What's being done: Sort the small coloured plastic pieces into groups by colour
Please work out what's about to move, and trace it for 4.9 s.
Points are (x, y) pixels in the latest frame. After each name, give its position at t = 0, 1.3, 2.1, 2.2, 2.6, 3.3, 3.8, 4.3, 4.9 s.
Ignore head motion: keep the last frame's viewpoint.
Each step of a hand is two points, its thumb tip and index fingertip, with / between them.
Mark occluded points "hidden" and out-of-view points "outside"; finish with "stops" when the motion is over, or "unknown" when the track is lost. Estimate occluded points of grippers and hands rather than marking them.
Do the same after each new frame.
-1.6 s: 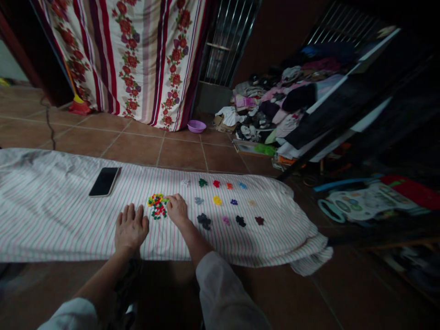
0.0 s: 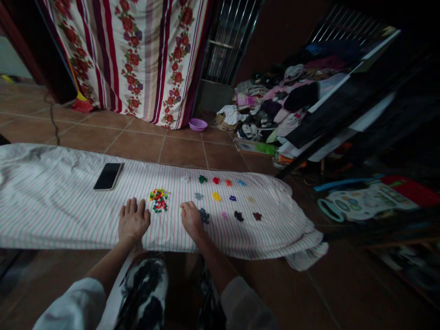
right hand: (185, 211)/(178, 208) (183, 197)/(178, 195) (179, 198)/(177, 198) (182, 203)/(180, 203) (182, 212)/(180, 213) (183, 197)/(182, 194) (184, 196)/(179, 194) (185, 197)/(181, 191) (195, 195)/(192, 192)

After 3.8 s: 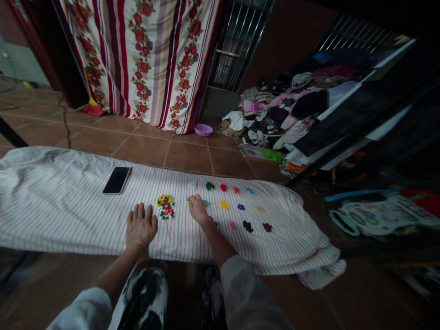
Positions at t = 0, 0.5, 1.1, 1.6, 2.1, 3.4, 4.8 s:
right hand: (191, 203)/(186, 201) (192, 204)/(187, 197) (202, 202)/(199, 200) (204, 204)/(202, 203) (207, 201)/(203, 199) (225, 199)/(220, 198) (182, 204)/(177, 204)

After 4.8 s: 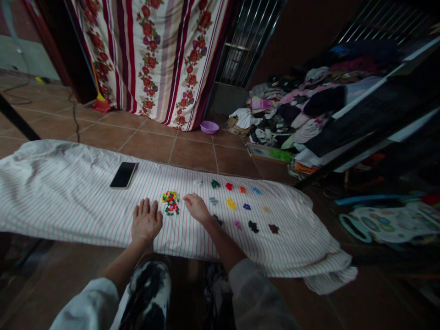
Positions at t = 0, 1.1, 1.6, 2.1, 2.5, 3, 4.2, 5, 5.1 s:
lime green plastic piece: hidden (177, 197) (194, 192) (195, 199) (196, 200) hidden (197, 200) hidden hidden
lime green plastic piece: hidden hidden hidden hidden hidden hidden (176, 195) (195, 198) (195, 198)
right hand: (187, 202)/(182, 201) (178, 200)/(176, 198) (196, 194)/(192, 192) (197, 201)/(193, 200) (196, 201)/(193, 198) (189, 199)/(186, 196) (176, 200)/(174, 198) (198, 199)/(194, 198) (196, 201)/(193, 198)

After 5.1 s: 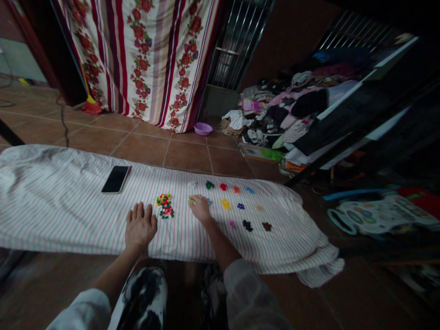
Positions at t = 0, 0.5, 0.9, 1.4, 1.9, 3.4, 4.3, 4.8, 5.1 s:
lime green plastic piece: hidden hidden hidden hidden hidden (169, 195) (191, 201) (192, 201) hidden
right hand: (191, 202)/(188, 200) (190, 204)/(187, 202) (188, 201)/(187, 199) (182, 196)/(179, 196) (172, 196)/(169, 195) (171, 196)/(169, 194) (195, 201)/(190, 201) (197, 201)/(190, 198) (190, 198)/(184, 196)

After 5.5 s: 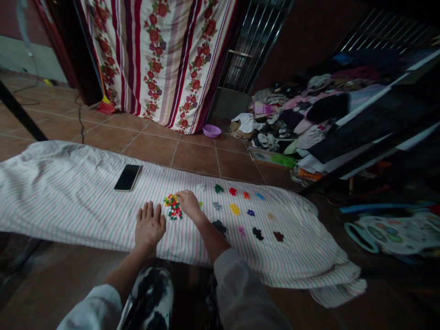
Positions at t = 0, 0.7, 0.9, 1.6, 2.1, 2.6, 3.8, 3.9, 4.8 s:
lime green plastic piece: hidden (175, 198) (183, 196) (200, 203) (199, 204) hidden hidden hidden hidden
right hand: (180, 197)/(175, 197) (176, 198)/(174, 200) (184, 199)/(181, 199) (204, 202)/(200, 201) (200, 201)/(196, 199) (164, 201)/(163, 195) (200, 250)/(194, 243) (206, 257)/(199, 249) (195, 252)/(192, 236)

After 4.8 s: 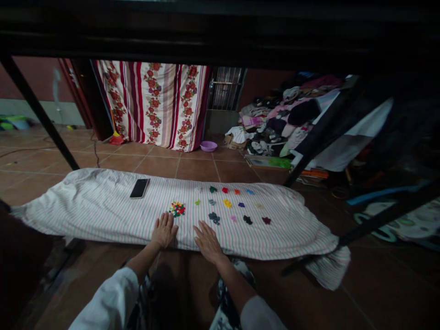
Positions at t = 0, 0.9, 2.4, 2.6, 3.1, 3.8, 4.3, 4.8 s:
left hand: (174, 227)/(171, 215) (180, 211)/(180, 202) (188, 207)/(189, 205) (186, 203)/(186, 203) (180, 210)/(181, 206) (182, 216)/(181, 204) (180, 217)/(179, 204) (182, 208)/(185, 202)

